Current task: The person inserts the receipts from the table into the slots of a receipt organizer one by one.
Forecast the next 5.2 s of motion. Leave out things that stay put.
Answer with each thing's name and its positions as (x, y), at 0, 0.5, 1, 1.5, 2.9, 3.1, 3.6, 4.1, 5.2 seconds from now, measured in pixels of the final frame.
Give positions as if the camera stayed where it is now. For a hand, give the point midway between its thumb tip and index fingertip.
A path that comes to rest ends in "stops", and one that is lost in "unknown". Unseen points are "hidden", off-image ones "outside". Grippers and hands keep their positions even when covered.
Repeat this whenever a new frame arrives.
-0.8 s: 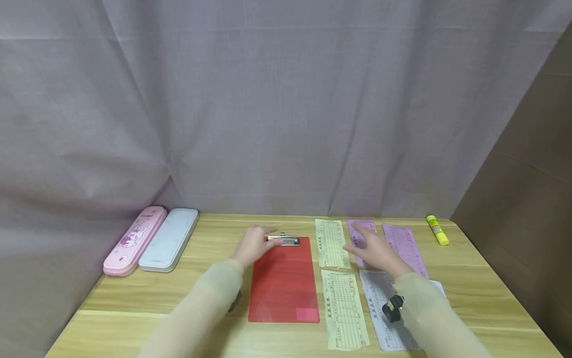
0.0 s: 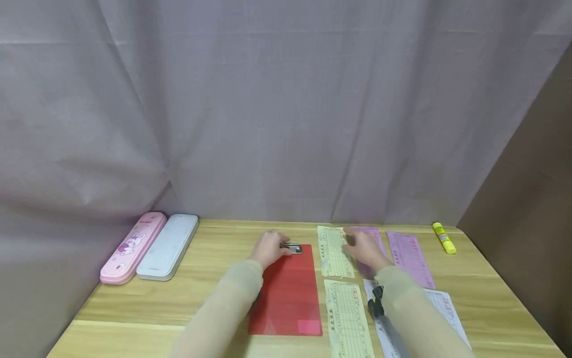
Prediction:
yellow paper receipt: (336, 252) (336, 252) (336, 251) (336, 251) (322, 237) (319, 245) (307, 286) (317, 279) (289, 265)
right hand: (353, 236) (342, 236) (341, 234) (342, 230) (353, 231) (348, 243) (336, 273) (346, 270) (318, 265)

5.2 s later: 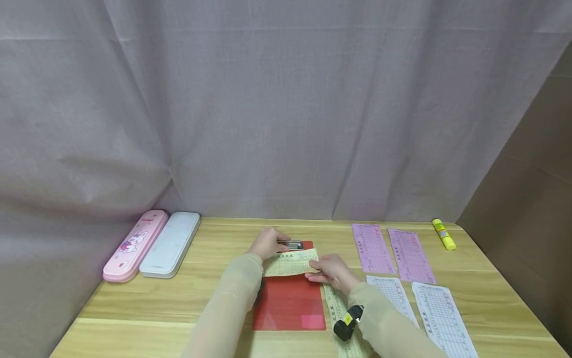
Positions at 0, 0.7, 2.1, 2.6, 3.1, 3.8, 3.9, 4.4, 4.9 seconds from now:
right hand: (320, 262) (314, 261) (317, 253) (322, 251) (335, 249) (365, 242) (369, 240) (383, 231) (378, 224)

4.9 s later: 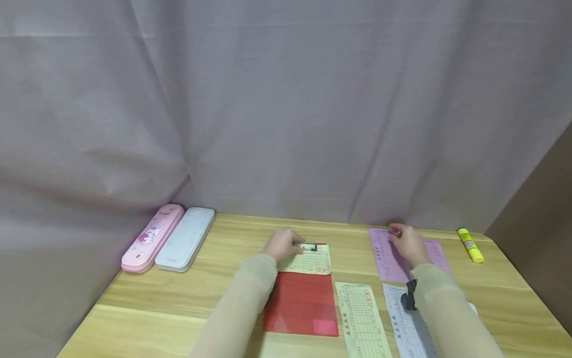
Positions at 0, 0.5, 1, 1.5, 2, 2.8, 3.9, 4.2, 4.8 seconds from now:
pink paper receipt: (390, 256) (389, 254) (382, 253) (379, 252) (372, 246) (375, 238) (346, 254) (337, 259) (332, 266)
right hand: (397, 230) (395, 229) (394, 231) (396, 233) (402, 234) (410, 237) (379, 255) (371, 259) (364, 265)

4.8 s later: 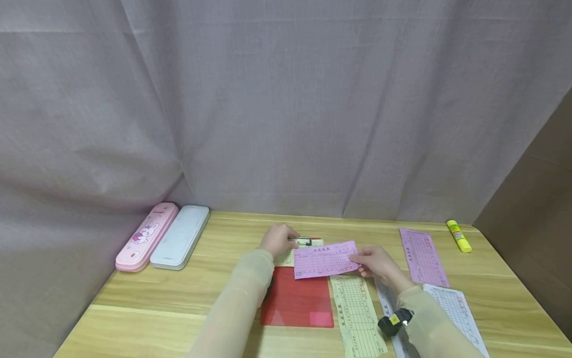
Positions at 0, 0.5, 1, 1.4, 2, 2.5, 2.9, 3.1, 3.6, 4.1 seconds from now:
pink paper receipt: (326, 260) (310, 261) (302, 261) (298, 260) (297, 265) (298, 264) (298, 261) (299, 258) stops
right hand: (358, 259) (343, 260) (334, 258) (328, 257) (323, 262) (323, 261) (322, 261) (323, 259) stops

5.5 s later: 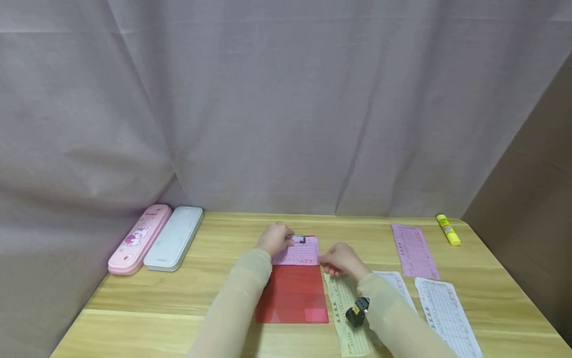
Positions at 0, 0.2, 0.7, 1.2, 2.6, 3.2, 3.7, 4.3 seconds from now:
pink paper receipt: (415, 251) (415, 251) (415, 251) (415, 251) (411, 249) (397, 247) (393, 244) (390, 242)
right hand: (330, 262) (334, 260) (363, 249) (399, 239) (419, 229) (422, 232) (425, 239) (421, 239)

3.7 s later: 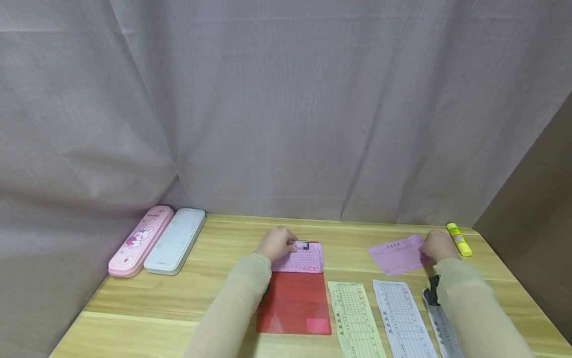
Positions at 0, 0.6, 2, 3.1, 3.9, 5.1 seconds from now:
pink paper receipt: (399, 255) (396, 252) (373, 248) (334, 263) (306, 267) (297, 268)
right hand: (433, 249) (429, 249) (409, 251) (367, 263) (340, 265) (325, 267)

